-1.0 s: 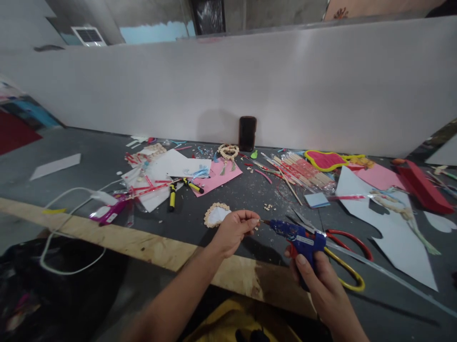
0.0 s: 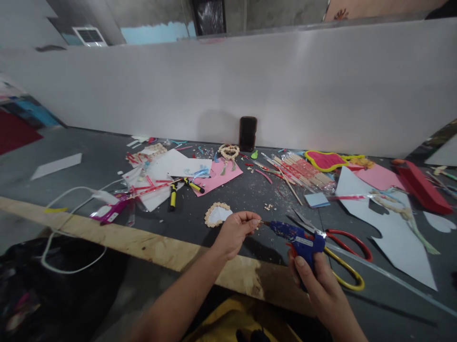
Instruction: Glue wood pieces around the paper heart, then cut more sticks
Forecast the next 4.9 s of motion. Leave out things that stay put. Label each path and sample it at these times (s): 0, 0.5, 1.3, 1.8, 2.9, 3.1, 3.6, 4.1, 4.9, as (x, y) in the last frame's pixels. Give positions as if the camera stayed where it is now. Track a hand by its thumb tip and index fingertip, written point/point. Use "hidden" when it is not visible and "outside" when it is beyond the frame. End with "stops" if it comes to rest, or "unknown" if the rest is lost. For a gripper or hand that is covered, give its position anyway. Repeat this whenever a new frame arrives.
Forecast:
blue hot glue gun: (303, 241) (303, 241) (303, 242) (304, 243) (321, 228) stops
small wood piece: (261, 221) (261, 222) (261, 222) (260, 222) (246, 228) (244, 229) (248, 230) (266, 240) (272, 245)
small wood piece: hidden hidden hidden hidden (254, 227) (254, 227) (259, 230) (275, 242) (275, 248)
left hand: (262, 220)/(260, 219) (263, 220)/(260, 220) (262, 220)/(260, 220) (261, 220)/(259, 219) (246, 225)/(246, 225) (243, 226)/(244, 226) (247, 230)/(248, 229) (267, 240)/(265, 239) (274, 245)/(272, 244)
right hand: (296, 258)/(292, 255) (298, 258)/(293, 255) (297, 259)/(293, 255) (298, 259)/(292, 256) (288, 229)/(287, 225) (259, 230)/(258, 226) (262, 230)/(260, 231) (276, 244)/(276, 241) (278, 251)/(276, 250)

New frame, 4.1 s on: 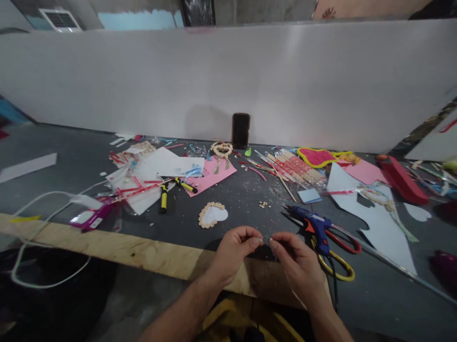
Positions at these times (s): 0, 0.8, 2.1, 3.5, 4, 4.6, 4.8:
small wood piece: (262, 238) (268, 244) (268, 245) (267, 245) (266, 244) (257, 231) (256, 230)
small wood piece: (271, 240) (271, 246) (270, 246) (269, 245) (268, 244) (258, 232) (257, 231)
left hand: (263, 239)/(261, 237) (271, 244)/(268, 243) (268, 244)/(266, 244) (266, 244)/(265, 244) (265, 246)/(265, 244) (256, 229)/(258, 231) (255, 227)/(256, 229)
right hand: (272, 242)/(272, 239) (275, 249)/(272, 248) (271, 249)/(270, 248) (270, 248)/(267, 248) (269, 247)/(265, 247) (313, 240)/(324, 231) (312, 238)/(323, 231)

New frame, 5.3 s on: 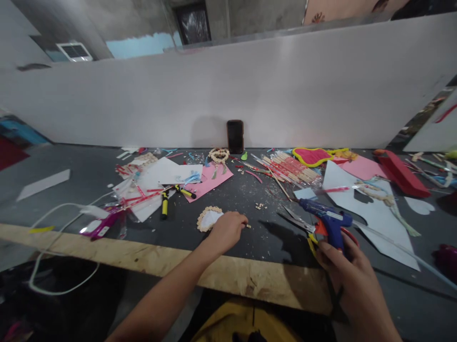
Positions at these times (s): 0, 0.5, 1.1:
blue hot glue gun: (329, 219) (306, 227) (305, 230)
small wood piece: (248, 226) (248, 214) (248, 215)
small wood piece: (250, 227) (249, 215) (249, 216)
left hand: (243, 224)/(248, 225) (247, 212)/(249, 213) (245, 208)/(250, 205)
right hand: (323, 239)/(325, 227) (302, 243)/(300, 238) (298, 245)/(298, 235)

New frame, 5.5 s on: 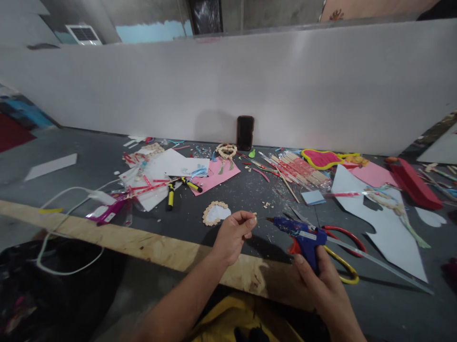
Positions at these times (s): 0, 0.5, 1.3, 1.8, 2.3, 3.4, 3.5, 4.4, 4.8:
small wood piece: (255, 215) (246, 221) (242, 225) (256, 233) (266, 242) (269, 245) (269, 245) (266, 249) (266, 249)
small wood piece: (256, 215) (247, 221) (243, 225) (257, 233) (267, 242) (270, 245) (270, 245) (267, 249) (266, 249)
small wood piece: hidden (254, 212) (250, 212) (257, 231) (269, 244) (271, 247) (271, 247) (267, 251) (266, 251)
left hand: (257, 219)/(254, 219) (248, 221)/(245, 222) (243, 224)/(241, 226) (254, 231)/(255, 234) (265, 241)/(266, 245) (265, 243)/(265, 242) (265, 242)/(267, 244) (266, 248)/(264, 247) (267, 247)/(265, 246)

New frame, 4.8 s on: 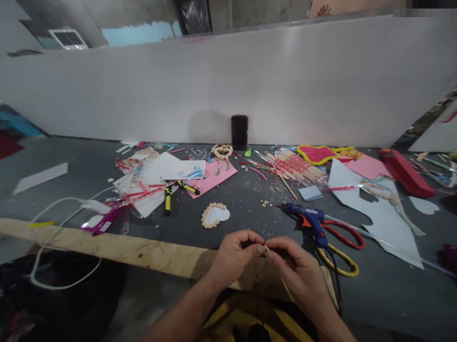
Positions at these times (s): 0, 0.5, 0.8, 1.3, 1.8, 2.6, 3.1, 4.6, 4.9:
blue hot glue gun: (311, 218) (311, 218) (311, 218) (311, 218) (311, 218) (310, 219) (355, 230) (305, 245) (306, 246)
small wood piece: (266, 248) (265, 247) (265, 239) (263, 235) (261, 231) stops
small wood piece: (266, 248) (265, 247) (266, 240) (264, 236) (262, 232) stops
small wood piece: (266, 250) (266, 249) (265, 241) (263, 237) (262, 233) stops
small wood piece: hidden hidden hidden hidden hidden (273, 205) (267, 211) (259, 229) (260, 229)
left hand: (267, 246)/(265, 245) (265, 246)/(263, 246) (257, 240)/(257, 239) (230, 220)/(234, 215) (256, 218)/(258, 222) (273, 205)/(273, 208) (264, 213)/(266, 212) (262, 231)/(257, 227) (263, 231)/(258, 227)
right hand: (270, 251)/(266, 246) (269, 252)/(266, 250) (269, 243)/(265, 242) (263, 234)/(260, 233) (297, 247)/(293, 236) (316, 231)/(321, 221) (351, 243)/(344, 232) (306, 252)/(304, 242) (307, 253)/(305, 249)

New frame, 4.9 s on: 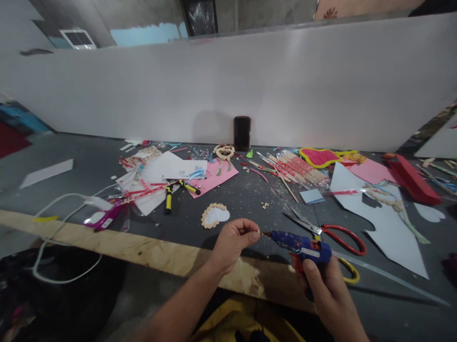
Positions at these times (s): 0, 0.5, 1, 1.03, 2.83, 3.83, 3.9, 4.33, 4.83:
blue hot glue gun: (306, 250) (307, 251) (307, 251) (307, 251) (306, 251) (325, 232) stops
small wood piece: (260, 234) (260, 234) (260, 234) (260, 234) (260, 234) (260, 234) (260, 234) (259, 228) (264, 244)
small wood piece: (261, 234) (261, 234) (261, 234) (261, 234) (261, 234) (261, 234) (261, 234) (263, 239) (265, 245)
small wood piece: (261, 235) (261, 235) (261, 235) (261, 235) (261, 235) (261, 235) (261, 235) (263, 240) (265, 246)
small wood piece: (259, 232) (260, 232) (259, 233) (259, 233) (256, 231) (250, 239) (250, 239) (247, 240) (258, 247)
left hand: (262, 234)/(257, 230) (262, 234)/(258, 231) (262, 235)/(257, 231) (262, 235)/(257, 231) (258, 232)/(254, 230) (251, 239)/(250, 238) (250, 240)/(249, 239) (247, 241)/(247, 240) (258, 247)/(258, 246)
right hand: (306, 257)/(305, 254) (306, 259)/(305, 254) (304, 261)/(305, 251) (305, 260)/(305, 251) (308, 260)/(308, 252) (279, 238)/(266, 230) (274, 237)/(259, 229) (263, 229)/(257, 233) (265, 241)/(264, 241)

